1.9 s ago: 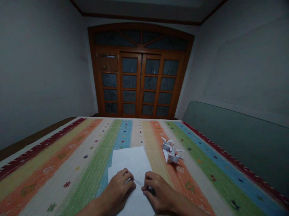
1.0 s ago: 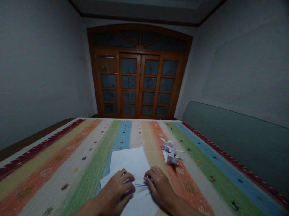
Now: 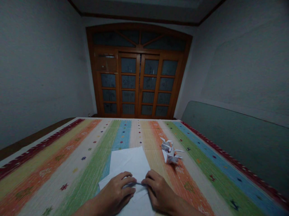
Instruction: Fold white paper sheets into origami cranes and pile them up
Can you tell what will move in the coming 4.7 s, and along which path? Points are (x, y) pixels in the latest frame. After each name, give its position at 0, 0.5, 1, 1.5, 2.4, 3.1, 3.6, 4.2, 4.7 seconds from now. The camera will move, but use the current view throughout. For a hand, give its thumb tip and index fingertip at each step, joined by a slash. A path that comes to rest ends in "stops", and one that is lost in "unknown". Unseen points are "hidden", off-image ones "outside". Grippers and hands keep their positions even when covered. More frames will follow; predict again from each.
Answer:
left hand: (131, 191)/(136, 193) (134, 192)/(139, 194) (136, 193)/(140, 194) (137, 188)/(140, 193) (132, 201)/(140, 191) (131, 191)/(139, 190) (129, 193)/(133, 193) (130, 184)/(135, 183) (128, 183)/(134, 182)

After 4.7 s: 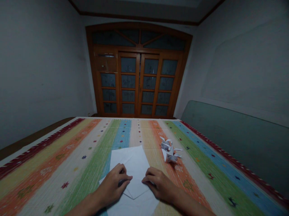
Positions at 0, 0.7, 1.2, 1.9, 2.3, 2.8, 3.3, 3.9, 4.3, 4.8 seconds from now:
white paper being folded into a crane: (135, 187) (135, 187) (136, 184) (136, 178) (135, 179) (135, 183) (137, 185) (138, 185) (138, 185) (139, 183)
left hand: (128, 181)/(133, 180) (125, 198)/(135, 182) (121, 188)/(133, 182) (126, 178)/(132, 176) (129, 178)/(129, 170) (125, 183)/(128, 175) (128, 193)/(137, 192) (132, 192)/(135, 195) (130, 187)/(137, 187) (131, 189)/(136, 191)
right hand: (146, 183)/(141, 184) (150, 196)/(143, 187) (150, 189)/(141, 184) (148, 179)/(146, 182) (144, 182)/(141, 182) (146, 181)/(141, 176) (146, 183)/(142, 186) (143, 190)/(142, 190) (144, 186)/(141, 185) (143, 187)/(141, 178)

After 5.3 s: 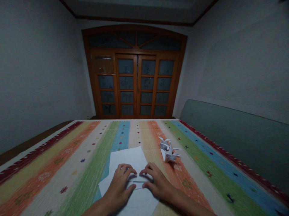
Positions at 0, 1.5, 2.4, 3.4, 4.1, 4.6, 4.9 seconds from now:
left hand: (132, 185)/(137, 176) (134, 181)/(138, 185) (131, 182)/(137, 183) (126, 188)/(133, 188) (137, 179)/(134, 170) (137, 181)/(134, 173) (137, 182)/(133, 175)
right hand: (144, 187)/(139, 176) (143, 187)/(141, 186) (145, 183)/(142, 185) (145, 184)/(141, 180) (134, 183)/(135, 175) (137, 180)/(140, 173) (138, 183)/(138, 172)

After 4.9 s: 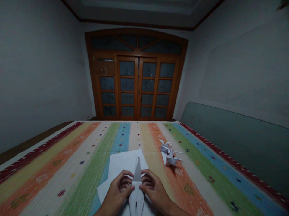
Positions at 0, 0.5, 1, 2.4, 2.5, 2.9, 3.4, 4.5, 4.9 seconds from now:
white paper being folded into a crane: (137, 187) (136, 190) (136, 189) (137, 178) (137, 178) (135, 179) (136, 186) (136, 191) (136, 187)
left hand: (137, 186)/(133, 178) (135, 183)/(135, 185) (135, 188)/(136, 178) (136, 186)/(133, 188) (136, 187)/(135, 183) (135, 186)/(138, 184) (131, 192)/(137, 198) (137, 195)/(139, 194) (134, 195)/(138, 193)
right hand: (138, 187)/(138, 176) (137, 185)/(134, 187) (135, 187)/(136, 177) (141, 187)/(139, 186) (140, 186)/(139, 176) (139, 188)/(138, 188) (138, 192)/(137, 195) (143, 196)/(139, 196) (140, 196)/(139, 194)

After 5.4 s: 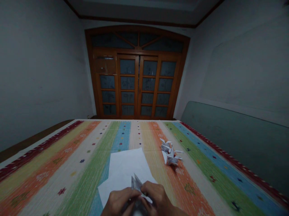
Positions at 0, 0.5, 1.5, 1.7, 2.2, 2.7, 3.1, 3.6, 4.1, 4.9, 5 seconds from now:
left hand: (133, 200)/(141, 197) (129, 188)/(131, 174) (134, 197)/(136, 201) (132, 201)/(135, 203) (130, 198)/(132, 206) (131, 196)/(135, 201) (131, 196)/(136, 199) (133, 198)/(136, 201) (133, 192)/(135, 187) (139, 192)/(134, 192) (139, 193)/(133, 192)
right hand: (140, 198)/(141, 199) (140, 196)/(139, 198) (140, 192)/(139, 192) (140, 193)/(139, 196) (141, 199)/(138, 192) (142, 198)/(141, 196) (141, 196)/(139, 194) (138, 193)/(139, 197) (139, 187)/(139, 194) (140, 186)/(137, 181) (144, 183)/(140, 172)

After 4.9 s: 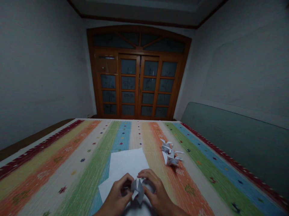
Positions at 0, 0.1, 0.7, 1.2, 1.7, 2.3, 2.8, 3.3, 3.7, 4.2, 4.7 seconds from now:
left hand: (140, 192)/(134, 192) (139, 193)/(134, 192) (137, 195)/(135, 193) (137, 198)/(134, 193) (137, 197)/(134, 193) (138, 191)/(134, 191) (139, 193)/(134, 192) (137, 185)/(138, 186) (138, 187)/(139, 189) (138, 188)/(139, 190) (138, 191)/(139, 193)
right hand: (141, 186)/(137, 181) (144, 184)/(141, 172) (148, 188)/(144, 177) (150, 189)/(146, 184) (150, 186)/(145, 187) (146, 187)/(142, 187) (145, 184)/(143, 183) (146, 179)/(143, 182) (145, 178)/(145, 176) (144, 182)/(143, 184) (145, 182)/(144, 182)

